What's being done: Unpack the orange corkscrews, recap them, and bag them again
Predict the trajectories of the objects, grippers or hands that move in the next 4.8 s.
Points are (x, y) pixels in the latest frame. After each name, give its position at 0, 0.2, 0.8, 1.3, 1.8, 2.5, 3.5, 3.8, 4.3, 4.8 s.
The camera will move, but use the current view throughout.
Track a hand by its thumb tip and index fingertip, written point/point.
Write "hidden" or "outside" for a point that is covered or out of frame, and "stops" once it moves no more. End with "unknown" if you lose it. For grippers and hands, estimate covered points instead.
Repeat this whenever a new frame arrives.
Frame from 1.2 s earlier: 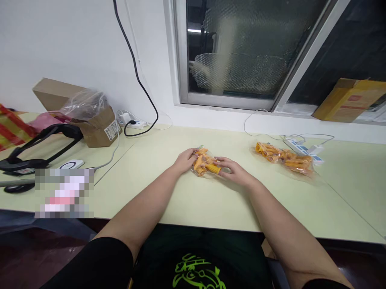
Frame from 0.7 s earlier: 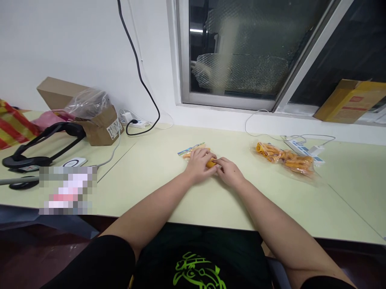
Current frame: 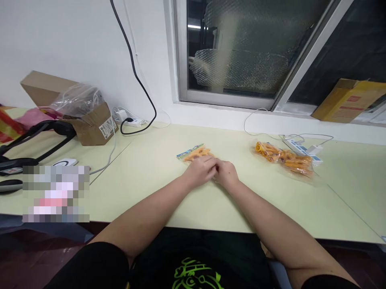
clear bag of orange corkscrews: (202, 157) (202, 158) (207, 159) (207, 162) (205, 158) (222, 134) (257, 137) stops
left hand: (213, 167)/(218, 168) (216, 169)/(220, 164) (208, 163)/(211, 157) (200, 146)/(197, 144) (194, 149)/(190, 149) (216, 145)/(212, 137) (145, 193)/(149, 180) (134, 204)/(139, 187) (139, 188)/(140, 176) (130, 188)/(131, 181)
right hand: (213, 168)/(211, 166) (214, 167)/(214, 156) (229, 157)/(229, 147) (217, 172)/(217, 153) (229, 154)/(238, 151) (216, 169)/(216, 163) (243, 183)/(240, 175) (272, 213)/(273, 197) (276, 196)/(279, 187) (283, 200)/(282, 197)

